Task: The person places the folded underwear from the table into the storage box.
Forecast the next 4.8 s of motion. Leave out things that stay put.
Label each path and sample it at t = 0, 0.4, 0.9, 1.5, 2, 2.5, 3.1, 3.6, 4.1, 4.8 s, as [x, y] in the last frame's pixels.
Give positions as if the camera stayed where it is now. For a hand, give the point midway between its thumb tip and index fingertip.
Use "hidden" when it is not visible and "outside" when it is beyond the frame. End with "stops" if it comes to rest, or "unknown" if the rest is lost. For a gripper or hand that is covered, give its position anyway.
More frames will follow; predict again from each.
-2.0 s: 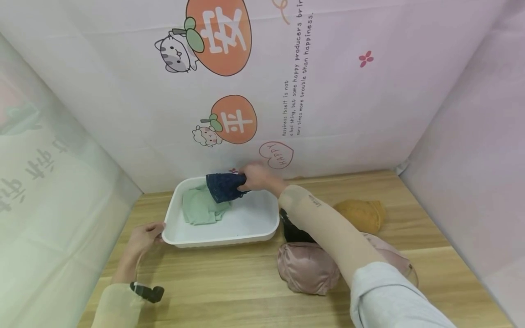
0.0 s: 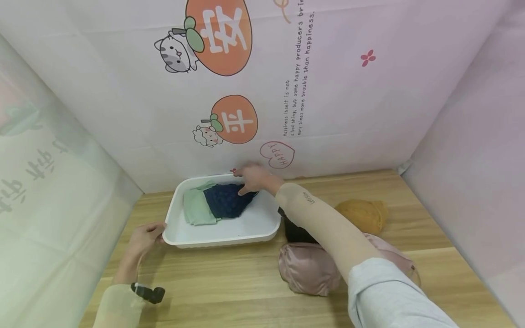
right hand: [241, 185] [246, 184] [252, 182] [262, 181] [272, 180] [279, 180] [290, 181] [296, 183] [305, 187] [311, 192]

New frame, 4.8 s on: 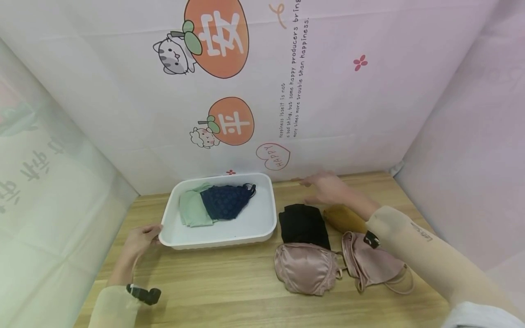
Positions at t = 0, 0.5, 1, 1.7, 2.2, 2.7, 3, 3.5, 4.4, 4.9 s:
black folded underwear: [304, 226] [304, 226] [304, 226] [304, 226] [304, 226] [304, 226] [302, 225] [302, 226] [302, 219] [303, 207]
right hand: [306, 193] [309, 198] [311, 206] [313, 215] [313, 220] [313, 223] [312, 223] [313, 224] [318, 216] [318, 205]

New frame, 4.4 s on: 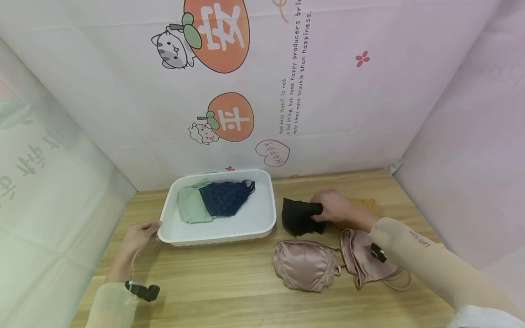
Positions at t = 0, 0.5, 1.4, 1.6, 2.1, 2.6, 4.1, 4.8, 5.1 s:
black folded underwear: [302, 217] [303, 205] [299, 190] [297, 187] [288, 183] [278, 180] [254, 177] [245, 180] [243, 182]
right hand: [317, 213] [318, 202] [315, 188] [314, 186] [305, 182] [295, 178] [270, 173] [260, 178] [259, 180]

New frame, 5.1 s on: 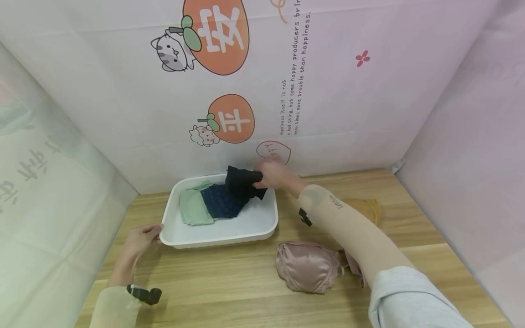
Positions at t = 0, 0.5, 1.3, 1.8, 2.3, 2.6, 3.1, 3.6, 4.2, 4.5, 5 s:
black folded underwear: [244, 183] [246, 188] [249, 193] stops
right hand: [260, 181] [260, 184] [259, 185] [262, 184] [267, 184] [271, 182] [278, 178] [285, 176] [296, 175] [300, 175] [307, 174]

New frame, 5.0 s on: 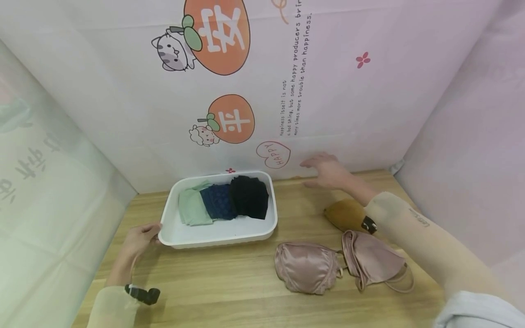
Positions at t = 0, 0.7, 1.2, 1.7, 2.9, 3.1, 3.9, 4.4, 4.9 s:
right hand: [307, 174] [318, 176] [326, 177] [333, 180] [348, 189] [349, 190] [355, 199] [356, 203] [357, 207]

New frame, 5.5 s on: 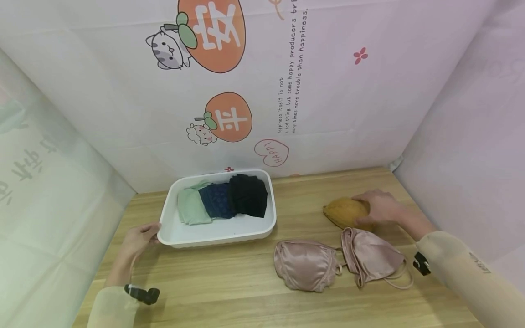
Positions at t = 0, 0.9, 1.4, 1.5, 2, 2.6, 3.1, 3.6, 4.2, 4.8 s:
mustard yellow folded underwear: [348, 212] [347, 213] [348, 208] [348, 206] [346, 198] [337, 191] [326, 188] [311, 186] [303, 185] [296, 185]
right hand: [357, 210] [361, 214] [363, 208] [363, 207] [362, 199] [353, 196] [340, 188] [325, 185] [317, 185] [311, 185]

